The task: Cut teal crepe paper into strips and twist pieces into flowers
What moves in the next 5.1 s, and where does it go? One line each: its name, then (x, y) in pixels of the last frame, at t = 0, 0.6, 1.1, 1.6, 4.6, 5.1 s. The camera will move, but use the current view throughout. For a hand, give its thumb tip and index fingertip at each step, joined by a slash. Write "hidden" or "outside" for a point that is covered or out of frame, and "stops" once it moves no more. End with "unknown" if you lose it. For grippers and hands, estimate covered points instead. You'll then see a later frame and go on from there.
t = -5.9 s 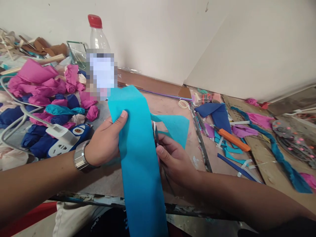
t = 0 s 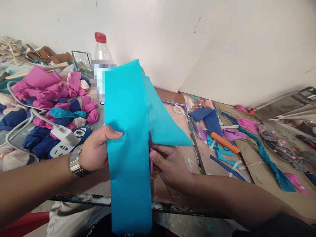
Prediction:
thin teal crepe paper strip: hidden (163, 124) (164, 131) (165, 130) hidden hidden
small pink-handled scissors: (151, 151) (151, 149) (152, 145) (153, 145) (154, 143) (152, 142)
right hand: (150, 151)/(146, 160) (149, 149)/(148, 160) (151, 147)/(149, 160) (152, 147)/(150, 160) (158, 138)/(149, 135) (152, 144)/(149, 132)

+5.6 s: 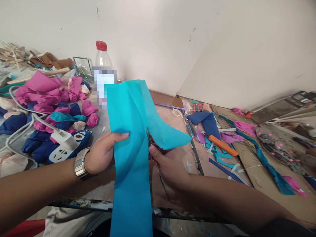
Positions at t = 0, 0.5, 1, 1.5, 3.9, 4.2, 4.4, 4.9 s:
wide folded teal crepe paper: hidden (133, 154) (135, 149) hidden (127, 175) (123, 175) (122, 185) (120, 178)
thin teal crepe paper strip: hidden (163, 134) (171, 133) (214, 192) (158, 149) (160, 158) (156, 155) (164, 143)
small pink-handled scissors: (150, 142) (151, 145) (155, 154) (162, 187) (141, 176) (140, 180) (142, 178) (140, 198)
right hand: (149, 143)/(146, 132) (152, 144)/(145, 132) (157, 159)/(147, 148) (166, 188)/(147, 163) (143, 179)/(141, 190) (140, 184)/(130, 181) (140, 180)/(137, 183) (137, 204)/(131, 201)

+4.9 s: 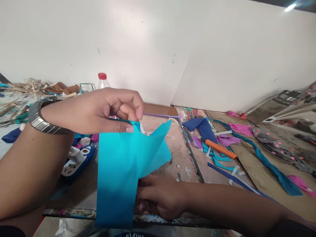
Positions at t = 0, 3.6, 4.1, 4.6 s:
wide folded teal crepe paper: (117, 176) hidden hidden (97, 178)
thin teal crepe paper strip: (150, 148) hidden hidden (132, 141)
small pink-handled scissors: (141, 205) (129, 186) (127, 175) (128, 173)
right hand: (138, 211)/(133, 209) (129, 184)/(122, 194) (125, 170)/(122, 180) (126, 169)/(121, 176)

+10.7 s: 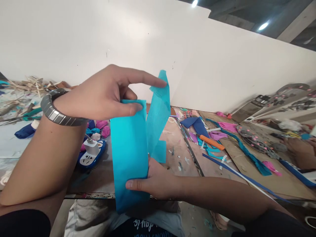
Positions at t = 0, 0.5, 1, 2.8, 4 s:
wide folded teal crepe paper: (129, 153) (205, 135) (171, 108) (157, 119) (157, 119)
thin teal crepe paper strip: hidden (140, 115) (119, 135) (129, 149) (114, 140)
right hand: (125, 187)/(121, 160) (195, 126)/(190, 121) (158, 100)/(160, 94) (162, 136)/(162, 130) (159, 150)/(158, 149)

